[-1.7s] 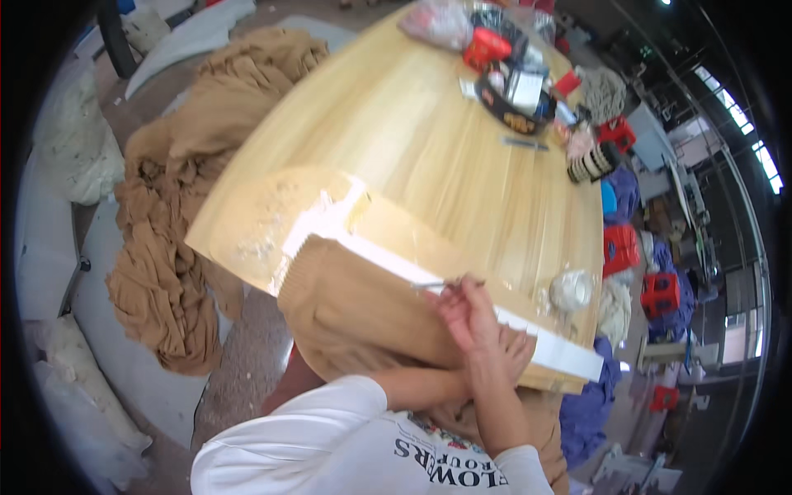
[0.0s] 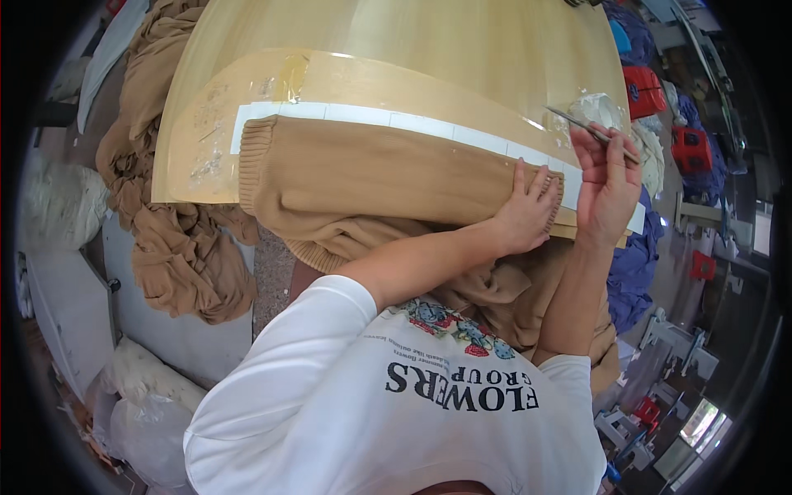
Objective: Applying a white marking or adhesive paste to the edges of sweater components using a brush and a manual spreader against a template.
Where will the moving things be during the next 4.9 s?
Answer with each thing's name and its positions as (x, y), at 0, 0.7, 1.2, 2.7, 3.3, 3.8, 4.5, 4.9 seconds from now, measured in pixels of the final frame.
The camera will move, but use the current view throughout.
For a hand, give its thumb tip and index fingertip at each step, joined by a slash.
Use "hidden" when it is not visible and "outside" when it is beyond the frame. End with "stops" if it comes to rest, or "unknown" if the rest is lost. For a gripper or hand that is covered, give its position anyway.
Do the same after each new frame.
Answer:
thin marking brush: (592, 132) (627, 119) (566, 127) (614, 125) hidden hidden hidden hidden
tan knit sweater: (384, 186) (388, 192) (381, 187) (375, 182) (351, 154) (351, 154) (341, 193) (353, 194)
left hand: (545, 237)/(555, 196) (539, 239)/(547, 197) (545, 241)/(554, 198) (524, 226)/(537, 193) unknown
right hand: (617, 141)/(610, 132) (622, 117)/(618, 117) (598, 132)/(592, 127) (614, 124)/(622, 117) (502, 217)/(511, 189) (418, 279)/(417, 234) (382, 249)/(381, 226) (375, 260)/(375, 242)

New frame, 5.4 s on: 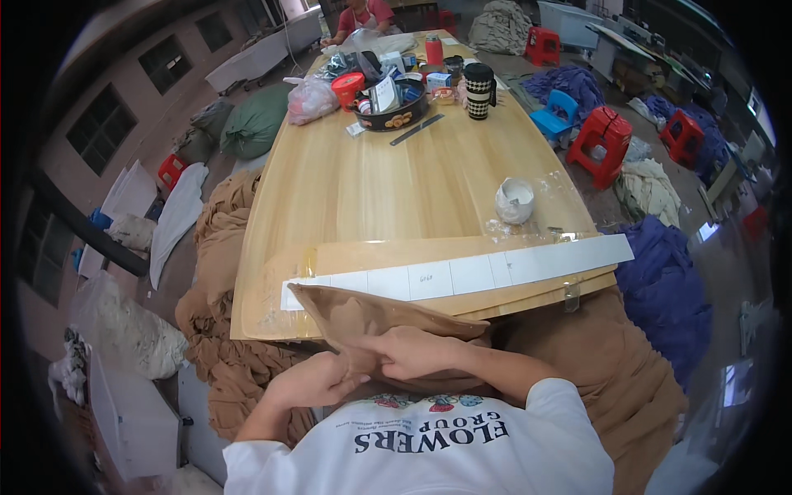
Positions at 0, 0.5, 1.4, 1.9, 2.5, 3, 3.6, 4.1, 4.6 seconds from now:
tan knit sweater: (377, 332) (390, 325) (370, 257) (382, 257) (364, 146) (348, 198) (353, 244) (352, 247) (371, 243)
left hand: (364, 381)/(369, 374) (406, 360)/(413, 356) (369, 302)/(375, 299) (326, 195)/(337, 201) (214, 86)/(232, 76) (257, 183)/(265, 186) (295, 284)/(297, 284) (294, 288)/(297, 286) (298, 291)/(294, 289)
right hand: (385, 370)/(340, 337) (418, 334)/(412, 317) (325, 151)/(313, 140) (338, 224)/(327, 188) (490, 56)/(476, 37) (440, 185)/(427, 176) (496, 274)/(475, 259) (497, 279)/(474, 263) (499, 281)/(480, 264)

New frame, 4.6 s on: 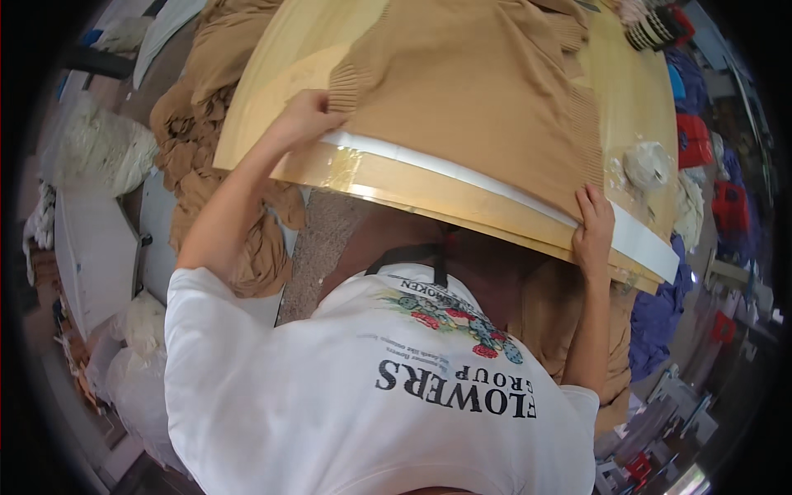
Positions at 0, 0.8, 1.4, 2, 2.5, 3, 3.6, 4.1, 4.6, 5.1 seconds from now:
thin marking brush: (636, 153) (636, 153) (636, 153) (645, 151) (658, 160) (622, 229) (597, 214) (550, 187) (501, 158) (451, 135)
tan knit sweater: (476, 93) (504, 106) (508, 102) (499, 106) (492, 114) (493, 113) (485, 113) (467, 110) (472, 100) (471, 91)
left hand: (336, 115)/(328, 109) (574, 224)/(589, 226) (577, 266)/(593, 231) (569, 264)/(589, 231) (573, 264)/(595, 236) (571, 263)/(595, 239) (575, 261)/(594, 236) (566, 232)/(585, 219) (594, 252)/(599, 235) (597, 259)/(602, 239)
right hand: (586, 219)/(581, 191) (599, 191)/(599, 187) (571, 167)/(569, 157) (652, 152)/(650, 148) (670, 158)/(658, 159) (633, 231)/(636, 229) (608, 218)/(612, 217) (556, 189)/(562, 186) (491, 156)/(499, 152) (422, 133)/(431, 130)

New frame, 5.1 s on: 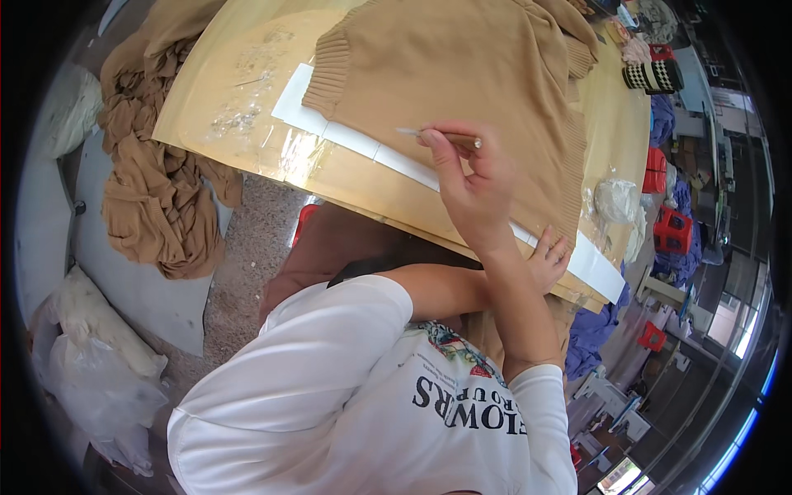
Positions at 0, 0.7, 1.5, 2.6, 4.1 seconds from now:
thin marking brush: (439, 135) (653, 216) (624, 246) (642, 258) (642, 258)
tan knit sweater: (458, 87) (489, 83) (103, 80) hidden hidden
tan knit sweater: hidden hidden hidden (502, 407) (535, 420)
left hand: (554, 279)/(562, 261) (514, 96)/(550, 36) unknown
right hand: (428, 136)/(439, 135) (647, 204)/(654, 204) (627, 243)/(632, 232) (512, 437)/(512, 437) (526, 443)/(542, 441)

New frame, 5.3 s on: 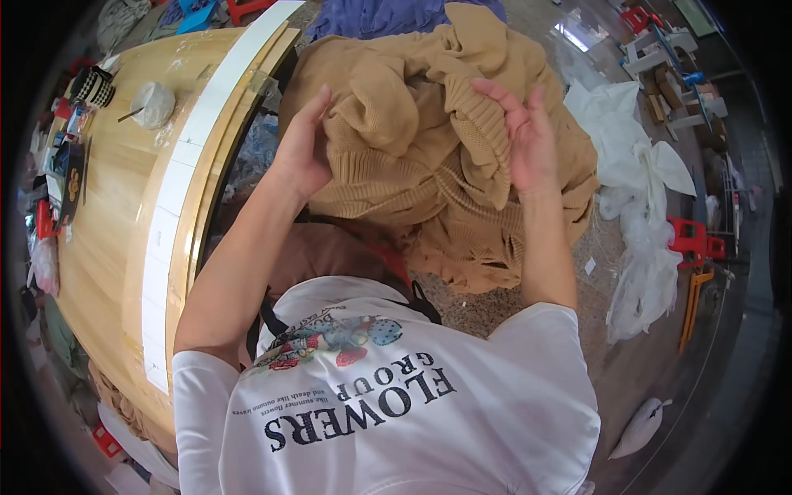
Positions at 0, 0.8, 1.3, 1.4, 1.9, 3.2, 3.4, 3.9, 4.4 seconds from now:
tan knit sweater: (421, 118) (446, 112) (548, 139) (505, 158) (496, 174) (173, 332) (227, 326) (242, 388) (184, 451)
left hand: (327, 88)/(362, 100) (388, 62)/(408, 66) (495, 112)/(500, 107) (462, 167)/(448, 155) (480, 152)/(492, 157) (133, 319)/(151, 299) (253, 370)/(261, 368) (198, 436)/(187, 429) unknown
right hand: (542, 86)/(473, 84) (459, 192)/(452, 167) (604, 147)/(610, 133) (557, 194)/(564, 182) (526, 212)/(505, 203) (252, 361)/(236, 355) (300, 432)/(289, 419) (175, 348)/(166, 347) (148, 375)/(146, 353)

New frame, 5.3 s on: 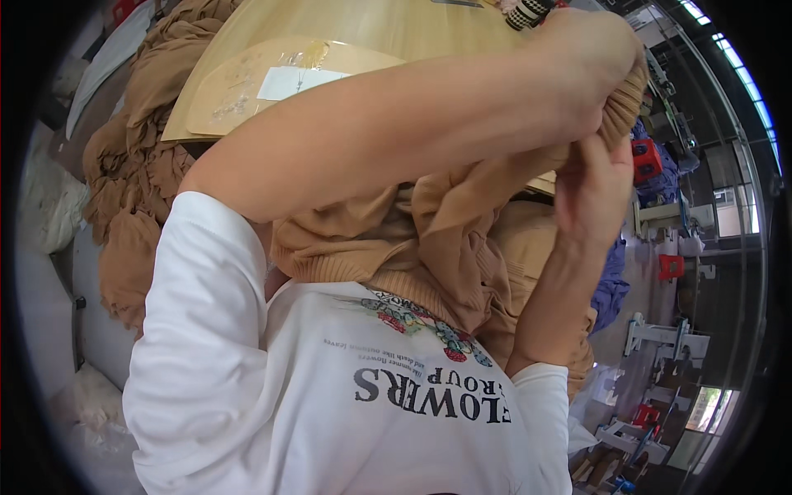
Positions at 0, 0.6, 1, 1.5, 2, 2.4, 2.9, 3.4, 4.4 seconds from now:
tan knit sweater: (439, 223) (529, 209) (501, 169) (366, 198) (360, 189) (357, 162) (368, 165) (403, 174) (406, 159)
left hand: (631, 42)/(641, 64) (433, 204)/(440, 158) (462, 29)/(498, 49) (361, 120)/(371, 90) (286, 117)/(285, 117) (285, 100)/(283, 102) (285, 96)/(280, 98) (494, 163)/(500, 149) (503, 178)/(515, 152)
right hand: (589, 123)/(593, 96) (753, 198)/(653, 83) (615, 156)/(627, 129) (422, 124)/(423, 120) (544, 200)/(546, 192) (536, 141)/(533, 143) (518, 146)/(521, 155) (511, 155)/(520, 150) (517, 149)/(519, 153)

